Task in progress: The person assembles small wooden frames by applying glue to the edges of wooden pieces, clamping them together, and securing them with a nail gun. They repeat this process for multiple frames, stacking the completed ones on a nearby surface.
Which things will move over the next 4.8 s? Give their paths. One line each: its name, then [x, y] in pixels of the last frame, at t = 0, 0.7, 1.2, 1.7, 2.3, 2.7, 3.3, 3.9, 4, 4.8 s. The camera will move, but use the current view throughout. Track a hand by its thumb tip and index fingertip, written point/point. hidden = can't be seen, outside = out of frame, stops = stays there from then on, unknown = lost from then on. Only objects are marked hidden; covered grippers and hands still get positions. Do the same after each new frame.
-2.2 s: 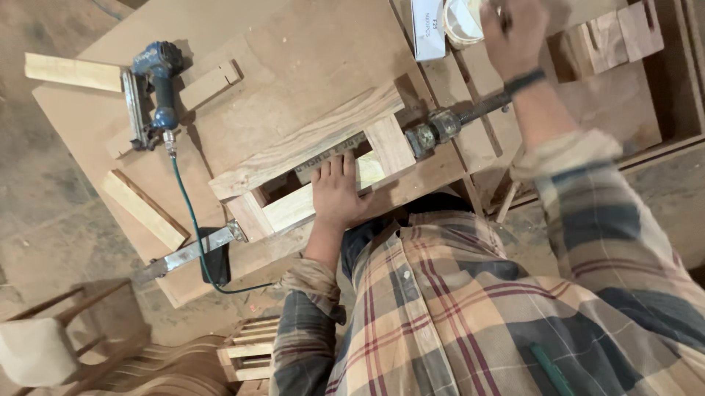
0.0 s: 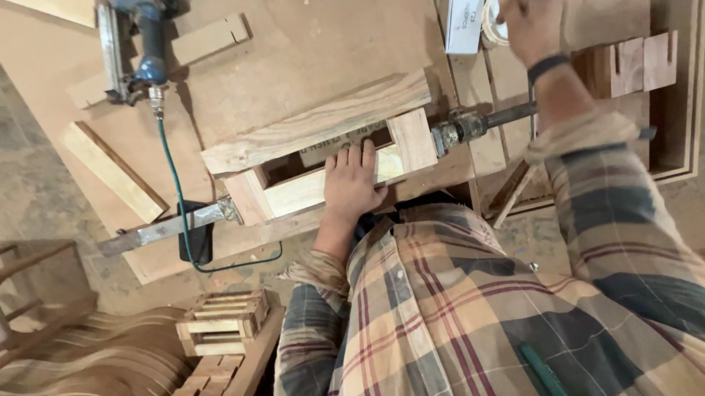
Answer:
wooden frame with slotted end blocks: [325, 185] [320, 185] [318, 183] [338, 178] [340, 174] [344, 170] [322, 185] [336, 178] [334, 178] [340, 184]
small wooden-handled hammer: [515, 192] [524, 186] [531, 182] [543, 181] [466, 171] [472, 168] [426, 182] [314, 198] [315, 201] [451, 257]
left hand: [384, 185]/[368, 139] [384, 183]/[369, 139] [382, 179]/[360, 132] [337, 193]/[303, 159] [339, 205]/[311, 164] [339, 201]/[315, 162] [292, 205]/[264, 179] [288, 203]/[243, 174] [285, 205]/[242, 175] [289, 229]/[253, 197]
right hand: outside/[499, 8] [514, 160]/[527, 148] [509, 168]/[530, 168] [529, 197]/[519, 213] [478, 188]/[489, 189] [479, 188]/[492, 183] [449, 211]/[459, 205] [362, 202]/[365, 200] [359, 218]/[366, 210] [451, 261]/[442, 263]

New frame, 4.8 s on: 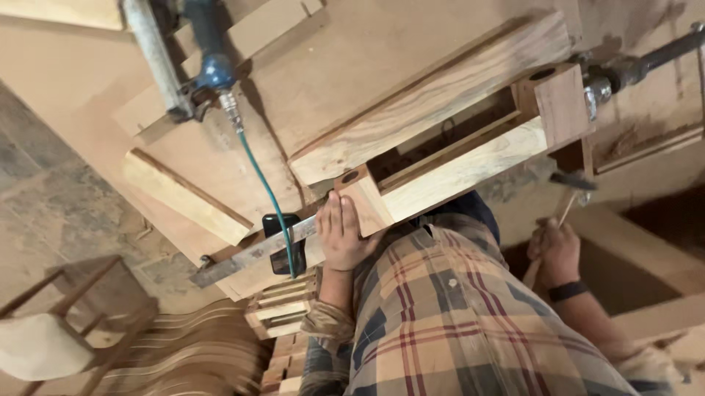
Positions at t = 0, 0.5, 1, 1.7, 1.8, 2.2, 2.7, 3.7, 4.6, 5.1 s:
wooden frame with slotted end blocks: [463, 171] [452, 171] [451, 170] [452, 162] [447, 163] [450, 163] [449, 169] [464, 160] stops
small wooden-handled hammer: [560, 220] [535, 217] [545, 214] [520, 177] [542, 196] [565, 146] [533, 100] [439, 61] stops
blue pneumatic nail gun: [187, 44] [187, 44] [187, 44] [187, 44] [187, 44] [187, 44] [187, 44] [187, 44] [341, 69] [571, 167]
long metal bar clamp: [611, 79] [606, 79] [612, 78] [621, 90] [621, 96] [609, 125] stops
black smartphone: [284, 244] [284, 244] [284, 244] [284, 244] [284, 244] [284, 244] [284, 244] [284, 244] [287, 239] [290, 231]
left hand: [382, 222]/[345, 197] [336, 209]/[333, 202] [373, 212]/[339, 192] [377, 209]/[334, 181] [377, 207]/[336, 178] [384, 206]/[338, 174] [379, 213]/[350, 181] [379, 238]/[379, 220] [325, 247]/[286, 245] [318, 250]/[275, 247]
right hand: [552, 222]/[539, 225] [540, 205]/[522, 211] [555, 191]/[542, 201] [526, 157]/[518, 169] [537, 171]/[527, 180] [563, 161]/[580, 145] [522, 134]/[526, 120] [343, 118]/[343, 93] [395, 122]/[376, 84] [563, 183]/[559, 172]

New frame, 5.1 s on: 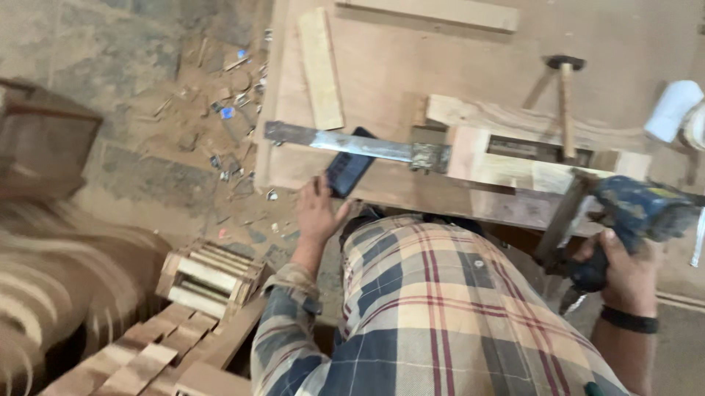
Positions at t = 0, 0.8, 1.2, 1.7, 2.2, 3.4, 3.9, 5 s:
wooden frame with slotted end blocks: [540, 174] [542, 172] [554, 172] [555, 173] [556, 173] [523, 173] [526, 174] [531, 175]
blue pneumatic nail gun: [617, 220] [538, 181] [520, 174] [518, 179] [520, 172] [633, 223] [642, 216] [648, 220]
left hand: [351, 200]/[322, 170] [453, 178]/[448, 129] [450, 195]/[453, 130] [454, 187]/[452, 130] [452, 186]/[452, 130] [454, 161]/[432, 124] [457, 148]/[430, 118] [463, 147]/[434, 118]
right hand: [603, 232]/[599, 228] [554, 188]/[547, 210] [542, 179]/[536, 202] [535, 183]/[536, 204] [537, 179]/[530, 192] [658, 227]/[624, 238] [669, 216]/[630, 225] [674, 224]/[634, 230]

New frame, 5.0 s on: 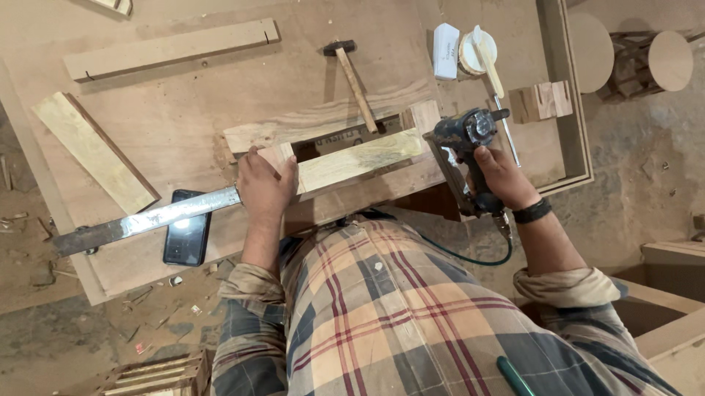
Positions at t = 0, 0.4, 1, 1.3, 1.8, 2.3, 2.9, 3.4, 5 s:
wooden frame with slotted end blocks: [355, 161] [354, 160] [347, 162] [373, 156] [373, 156] [361, 157] [376, 153] [376, 149] hidden
blue pneumatic nail gun: [465, 152] [466, 161] [449, 151] [327, 104] [156, 88] [160, 107] stops
long metal bar clamp: [187, 209] [187, 209] [187, 209] [187, 209] [187, 209] [187, 209] [440, 132] [440, 132] [433, 133]
left hand: [293, 161]/[253, 146] [293, 161]/[253, 146] [295, 172]/[262, 149] [307, 235]/[300, 221] [145, 247]/[140, 240] [278, 204]/[270, 185] [362, 153]/[339, 128] [350, 148]/[330, 149] unknown
right hand: [478, 148]/[462, 164] [483, 158]/[465, 175] [457, 170]/[446, 159] [356, 100]/[324, 116] [174, 160]/[167, 138] [402, 213]/[399, 209] [481, 146]/[490, 148] [504, 119]/[486, 118] [510, 139]/[485, 143]

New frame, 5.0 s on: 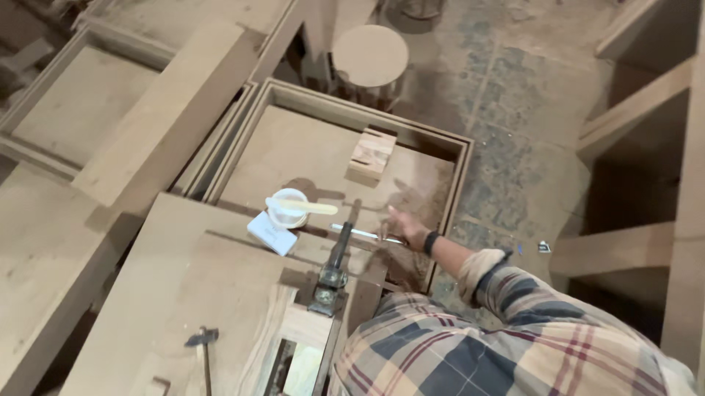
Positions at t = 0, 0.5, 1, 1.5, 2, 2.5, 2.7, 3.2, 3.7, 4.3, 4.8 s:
wooden frame with slotted end blocks: hidden hidden [303, 369] outside outside outside outside outside outside outside outside
pale wooden spacer block with dark backing: hidden hidden hidden hidden hidden outside outside outside [239, 309] [215, 374] [215, 374]
right hand: [384, 205]/[373, 228] [320, 228]/[324, 227] [386, 245]/[384, 257] [361, 339]/[340, 335] outside outside outside outside [253, 328]/[225, 302] outside outside

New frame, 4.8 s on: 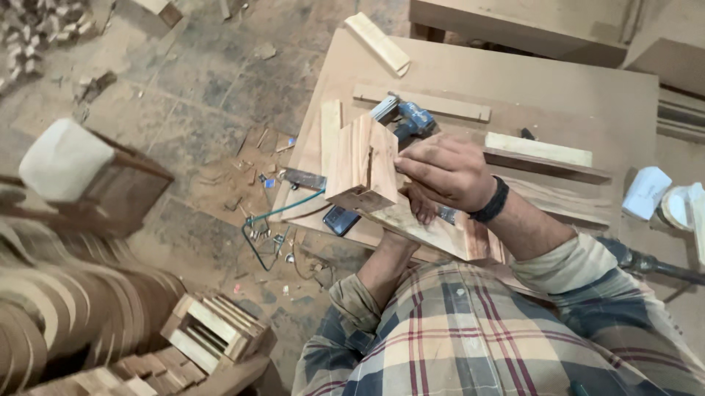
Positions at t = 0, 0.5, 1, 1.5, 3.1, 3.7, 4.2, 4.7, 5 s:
wooden frame with slotted end blocks: [402, 204] [399, 276] [320, 346] [190, 359] [186, 365] [169, 353] [164, 330] hidden hidden
left hand: [399, 184]/[411, 208] [372, 256]/[392, 257] [322, 313]/[333, 294] [245, 355]/[226, 355] outside outside outside [252, 337]/[246, 341] [312, 330]/[313, 325]
right hand: [404, 179]/[398, 161] [382, 257]/[372, 252] [339, 353]/[312, 341] [271, 310]/[266, 301] [227, 360]/[235, 362] [212, 362]/[217, 356] [254, 305]/[262, 304] [411, 388]/[421, 391] outside

